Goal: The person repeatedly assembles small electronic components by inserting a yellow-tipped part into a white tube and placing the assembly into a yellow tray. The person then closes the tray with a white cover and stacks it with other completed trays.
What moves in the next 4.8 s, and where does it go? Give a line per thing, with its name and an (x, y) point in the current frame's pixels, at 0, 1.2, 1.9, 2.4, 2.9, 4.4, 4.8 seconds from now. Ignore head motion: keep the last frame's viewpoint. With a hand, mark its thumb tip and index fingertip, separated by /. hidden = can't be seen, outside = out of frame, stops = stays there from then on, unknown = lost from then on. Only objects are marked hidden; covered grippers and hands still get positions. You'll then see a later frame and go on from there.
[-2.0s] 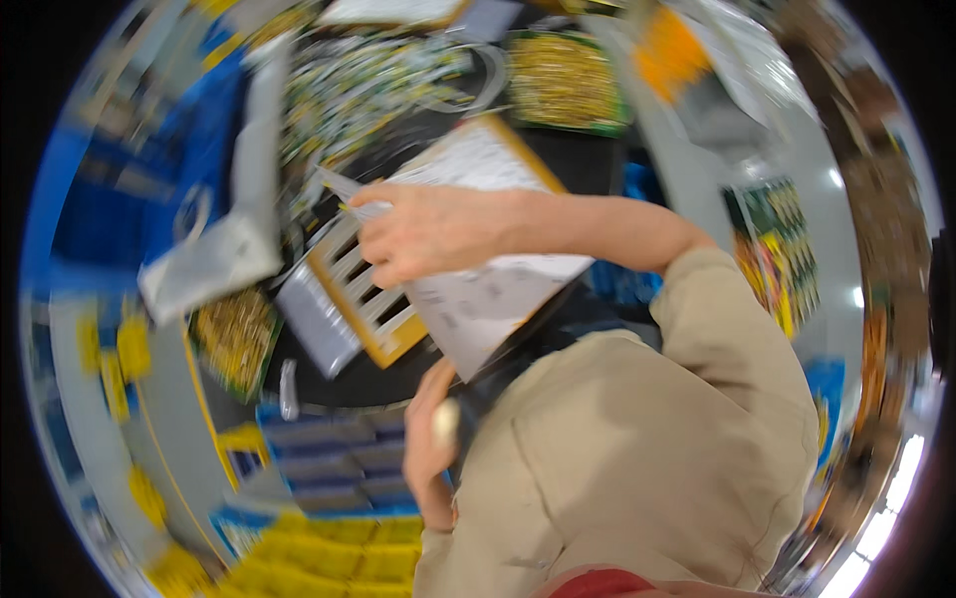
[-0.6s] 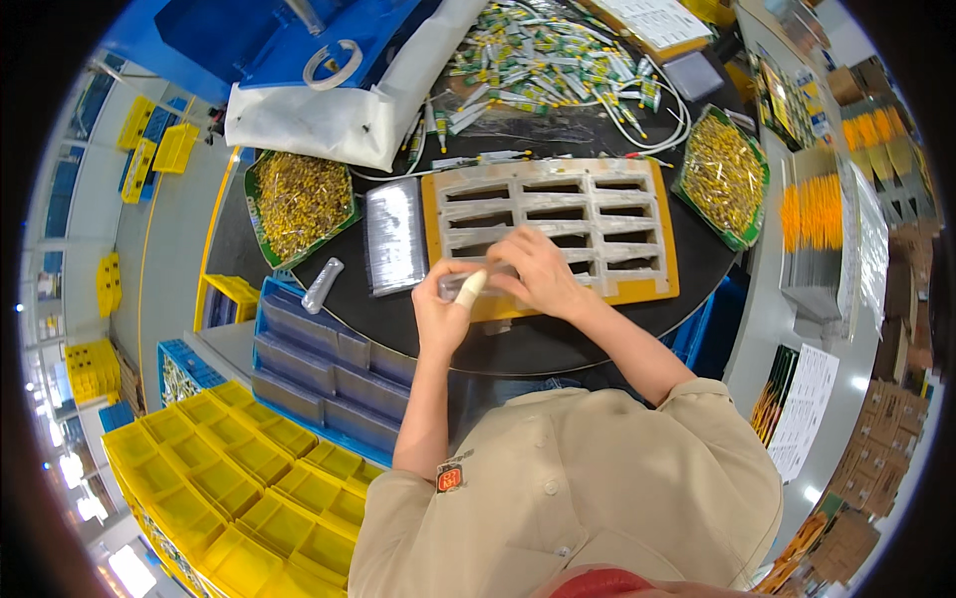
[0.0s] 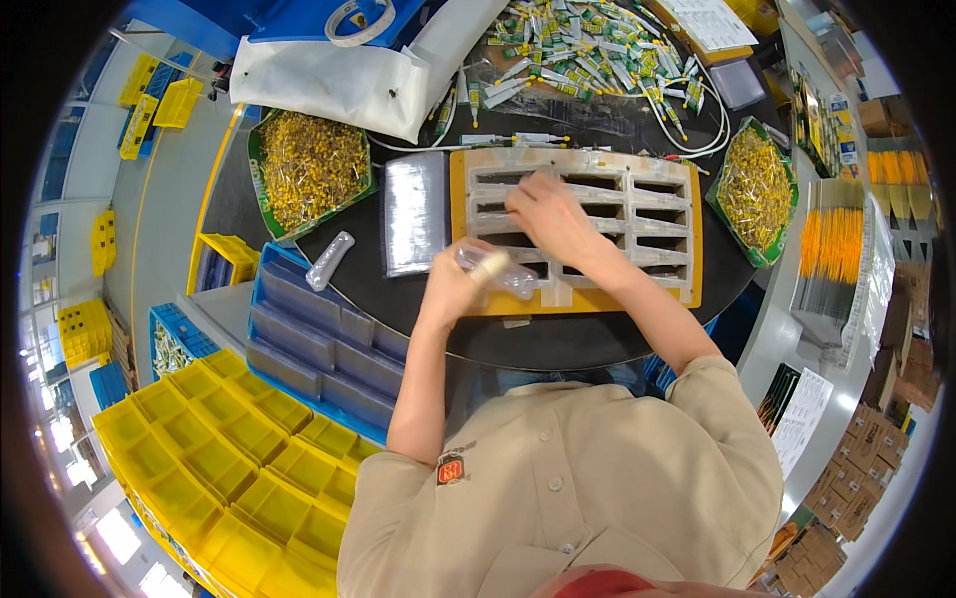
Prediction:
stack of clear plastic blisters: (497, 271) (573, 257) (580, 302) (591, 272) (633, 244) (354, 249) (351, 255)
white and green tube with yellow tip: hidden hidden hidden hidden hidden (648, 83) (655, 102)
left hand: (501, 252)/(492, 258) (573, 243)/(560, 243) (582, 284)/(571, 286) (599, 251)/(587, 260) (637, 228)/(622, 236) (358, 250)/(350, 221) (500, 96)/(506, 69)
right hand: (519, 215)/(512, 198) (599, 186)/(596, 167) (599, 243)/(604, 231) (615, 265)/(613, 253) (655, 230)/(651, 219) (642, 99)/(636, 89) (651, 116)/(651, 106)

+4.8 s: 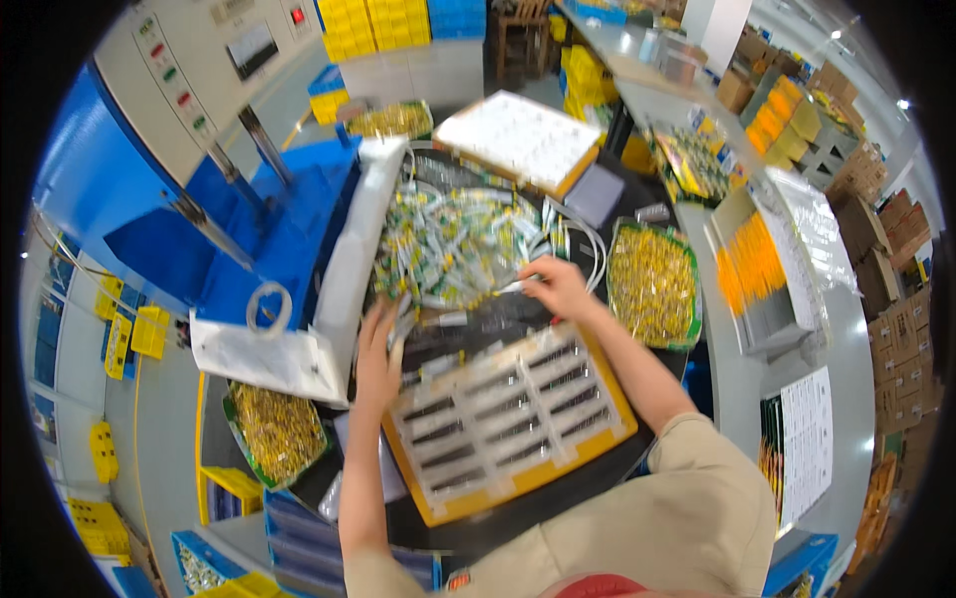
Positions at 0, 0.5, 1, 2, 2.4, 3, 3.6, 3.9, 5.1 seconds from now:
white and green tube with yellow tip: (515, 286) (554, 354) stops
white and green tube with yellow tip: hidden (525, 271) (493, 378) stops
white and green tube with yellow tip: hidden hidden hidden (396, 374) (509, 401) stops
left hand: (397, 339)/(393, 313) (446, 296)/(448, 280) (415, 360)/(408, 346) (455, 419)/(447, 413) (414, 379)/(415, 365) (431, 411)/(420, 403) (435, 346)/(431, 322) (432, 330)/(436, 300) (458, 483)/(464, 474)
right hand: (526, 289)/(524, 279) (529, 283)/(530, 272) (517, 379)/(510, 371) (410, 358)/(407, 349) (517, 392)/(515, 387) (510, 374)/(506, 360) (484, 319)/(479, 307) (560, 350)/(554, 340) (578, 401)/(577, 395)

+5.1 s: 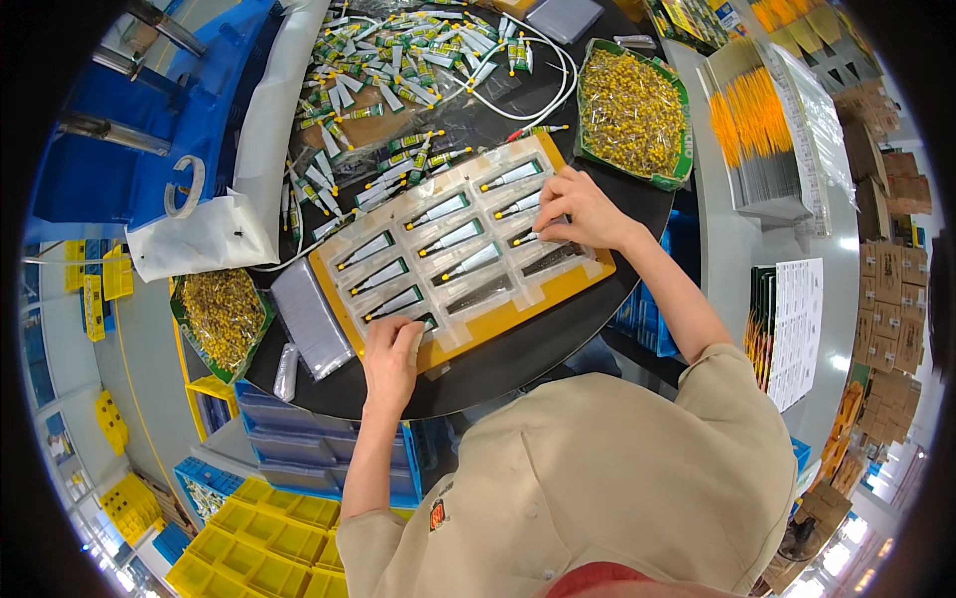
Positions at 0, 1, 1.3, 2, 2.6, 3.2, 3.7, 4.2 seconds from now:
left hand: (410, 337)/(415, 326) (459, 284)/(462, 248) (484, 302)/(496, 282) (480, 296)/(464, 244) (662, 132)/(672, 75) (650, 124)/(655, 94) (561, 165)/(563, 158) (385, 275)/(385, 266)
right hand: (545, 233)/(544, 227) (567, 262)/(561, 254) (632, 140)/(639, 122) (636, 136)/(645, 126) (661, 119)/(660, 111) (664, 105)/(661, 98) (574, 155)/(567, 149) (461, 230)/(458, 223)

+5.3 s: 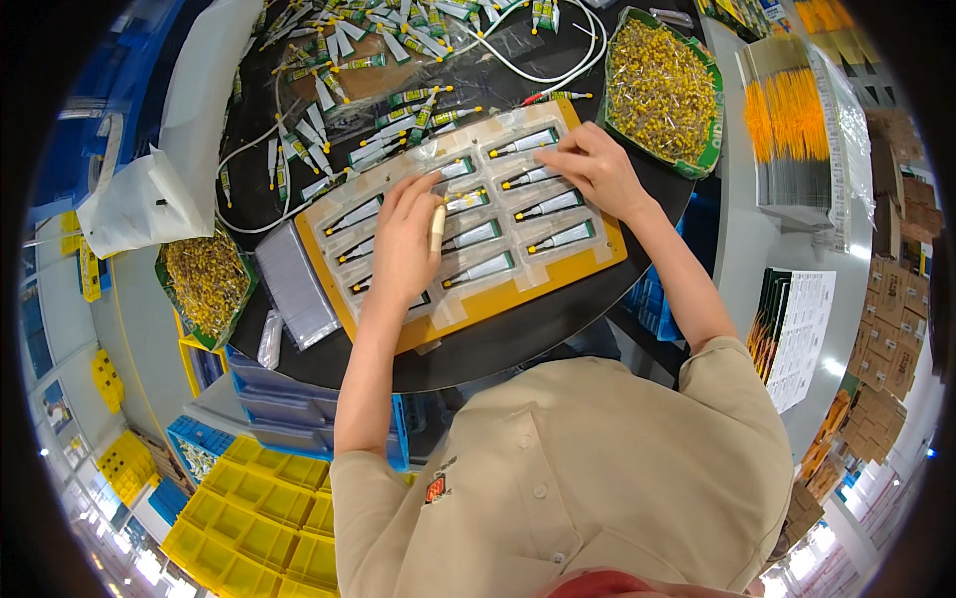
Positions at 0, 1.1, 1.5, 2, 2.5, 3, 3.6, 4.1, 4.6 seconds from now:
left hand: (434, 222)/(439, 205) (415, 236)/(417, 220) (436, 242)/(440, 224) (407, 285)/(409, 271) (383, 284)/(387, 258) (402, 315)/(406, 293) (395, 299)/(401, 286) (379, 275)/(385, 262) (357, 246)/(362, 218)
right hand: (553, 166)/(538, 155) (516, 183)/(520, 179) (542, 205)/(540, 194) (434, 269)/(427, 260) (380, 205)/(369, 201) (385, 225)/(381, 220) (492, 240)/(487, 236) (586, 224)/(581, 213) (579, 219)/(577, 212)

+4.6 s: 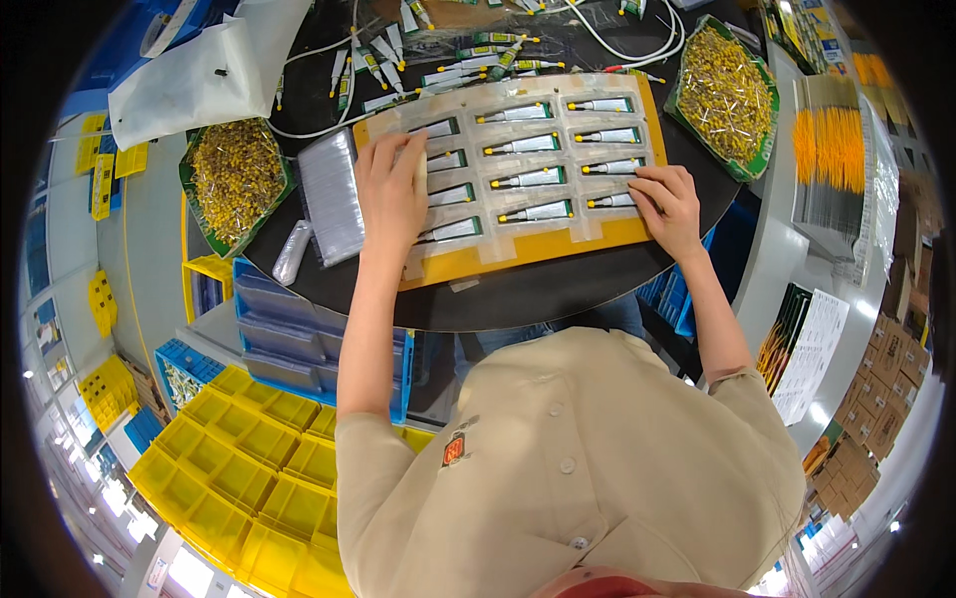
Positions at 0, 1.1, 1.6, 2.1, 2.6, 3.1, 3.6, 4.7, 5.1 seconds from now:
printed backing card: hidden (873, 162) (895, 201) (526, 205) (516, 199) (375, 196) (237, 148) hidden hidden
printed blister card: hidden hidden hidden hidden hidden outside (697, 108) (569, 273) (827, 298)
stack of clear plastic blisters: hidden hidden hidden hidden hidden (727, 141) (727, 141) (727, 141) (299, 248)
round black turntable: (471, 63) (471, 63) (471, 63) (471, 63) (469, 58) (498, 47) (477, 67) stops
left hand: (413, 168)/(426, 139) (427, 243)/(428, 208) (359, 221)/(347, 191) (461, 160)/(450, 114) (473, 166)/(458, 120) (405, 126)/(371, 85) (513, 350)/(514, 331) (505, 338)/(510, 319) (342, 238)/(331, 229)
right hand: (636, 189)/(637, 181) (860, 191)/(863, 181) (882, 245)/(893, 217) (613, 297)/(595, 291) (739, 157)/(725, 150) (633, 256)/(622, 255) (682, 144)/(692, 121) (456, 190)/(481, 154) (842, 401)/(841, 387)

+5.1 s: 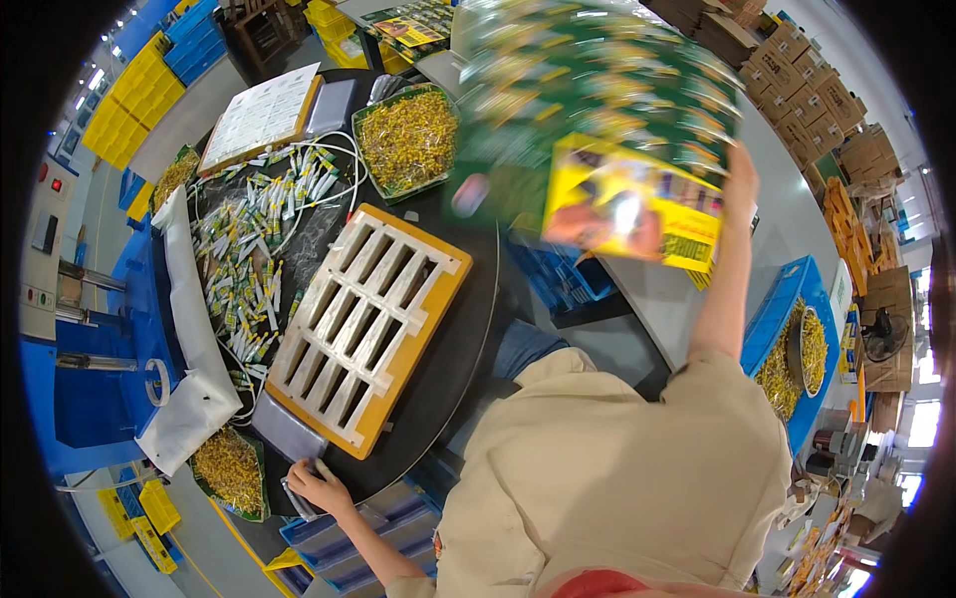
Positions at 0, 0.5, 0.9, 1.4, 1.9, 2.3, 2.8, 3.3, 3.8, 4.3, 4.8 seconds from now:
printed blister card: (597, 135) (696, 195) (670, 168) stops
stack of clear plastic blisters: (303, 490) (317, 481) (431, 354) (367, 384) (376, 387) (385, 386) (424, 404) (414, 348) (429, 369) (460, 379) (417, 325)
left hand: (315, 462)/(303, 461) (317, 476)/(310, 476) (387, 383)/(376, 372) (309, 399)/(313, 404) (319, 404)/(319, 407) (335, 407)/(341, 416) (372, 415)/(378, 420) (351, 346)/(355, 353) (373, 360)/(379, 367) (410, 361)/(413, 365) (374, 289)/(382, 302)
right hand: (728, 149)/(718, 144) (754, 231)/(756, 236) (416, 337)/(397, 328) (306, 377)/(302, 371) (315, 338)/(301, 345) (334, 377)/(321, 375) (367, 401)/(355, 394) (325, 298)/(320, 293) (382, 344)/(373, 341) (380, 333)/(378, 326) (368, 257)/(356, 254)

